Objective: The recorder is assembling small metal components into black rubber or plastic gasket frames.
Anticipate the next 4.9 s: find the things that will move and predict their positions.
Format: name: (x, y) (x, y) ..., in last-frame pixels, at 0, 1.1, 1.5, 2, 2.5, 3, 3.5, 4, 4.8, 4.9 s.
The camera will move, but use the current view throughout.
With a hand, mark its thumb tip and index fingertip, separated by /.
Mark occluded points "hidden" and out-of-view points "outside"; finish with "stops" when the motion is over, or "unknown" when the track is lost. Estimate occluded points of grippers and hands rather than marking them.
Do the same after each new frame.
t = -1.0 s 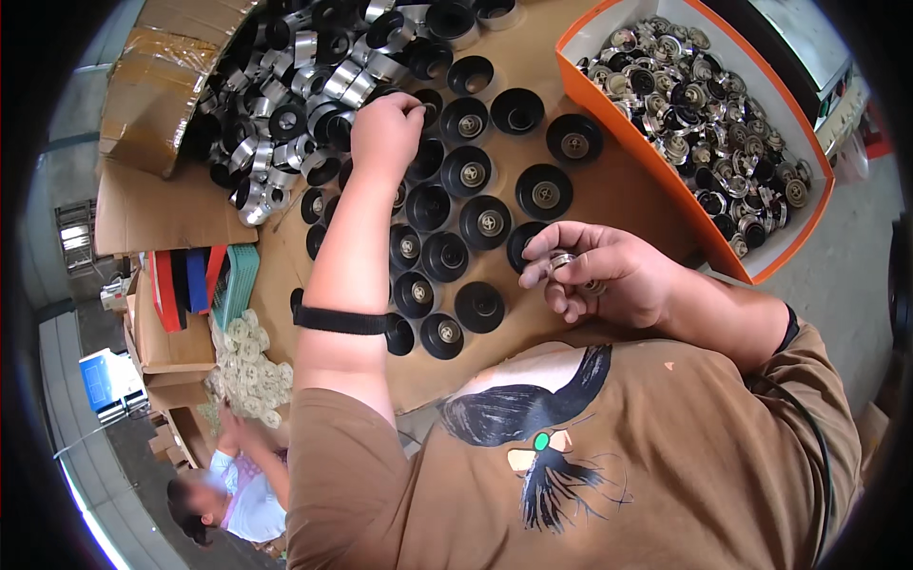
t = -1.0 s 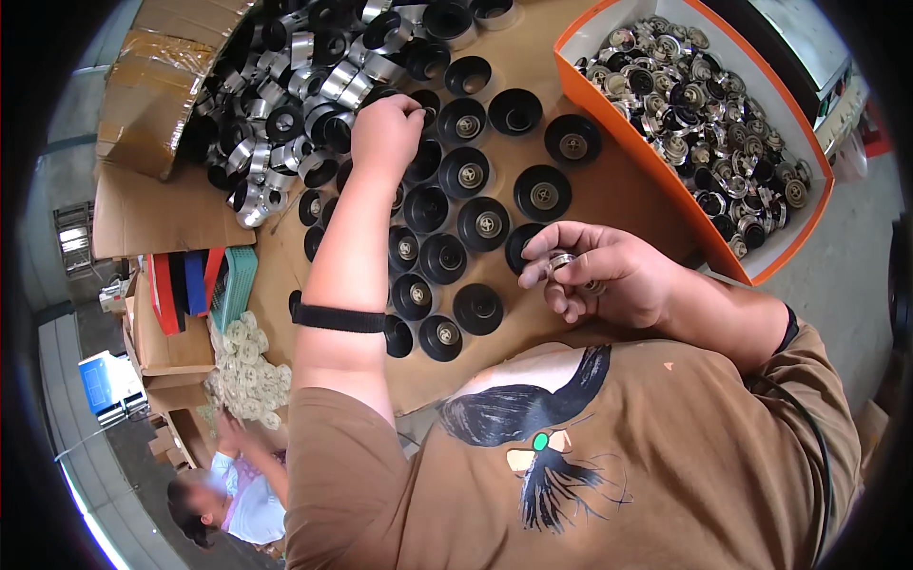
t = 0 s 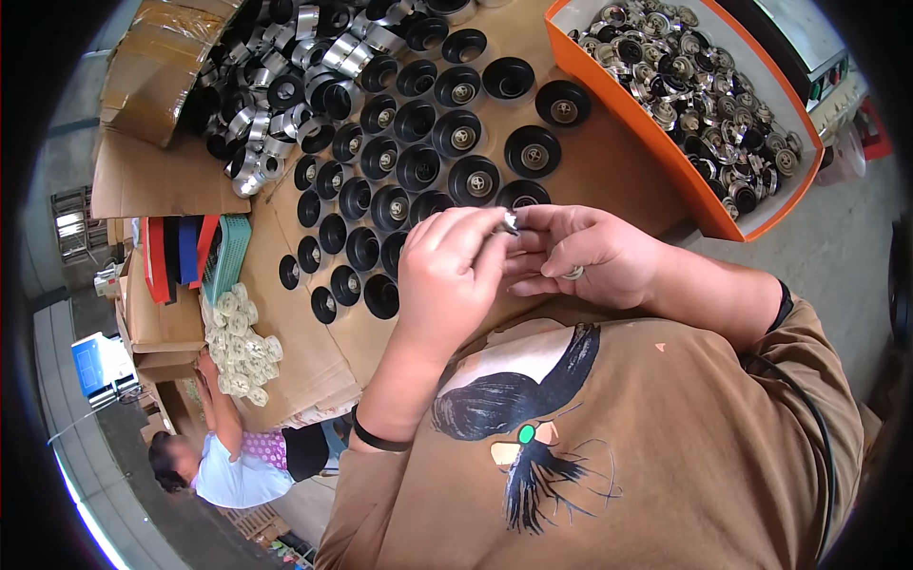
round silver metal insert: (511, 222) (454, 108) (467, 49) hidden hidden hidden hidden hidden hidden hidden
round silver metal insert: (572, 272) (567, 191) (584, 179) (588, 184) (486, 178) (406, 105) (389, 80) (392, 121) hidden hidden
left hand: (500, 240)/(501, 220) (433, 104)/(444, 107) (463, 53)/(458, 50) (561, 191)/(572, 176) (474, 175)/(487, 164) (393, 102)/(395, 105) (388, 81)/(385, 80) (387, 124)/(388, 114) (394, 305)/(335, 277) (367, 305)/(313, 286)
right hand: (549, 264)/(493, 222) (567, 200)/(551, 180) (572, 189)/(560, 176) (589, 203)/(530, 145) (579, 221)/(519, 170) (597, 195)/(581, 163) (594, 201)/(579, 173) (593, 194)/(581, 170) (582, 238)/(538, 182) (584, 237)/(540, 180)

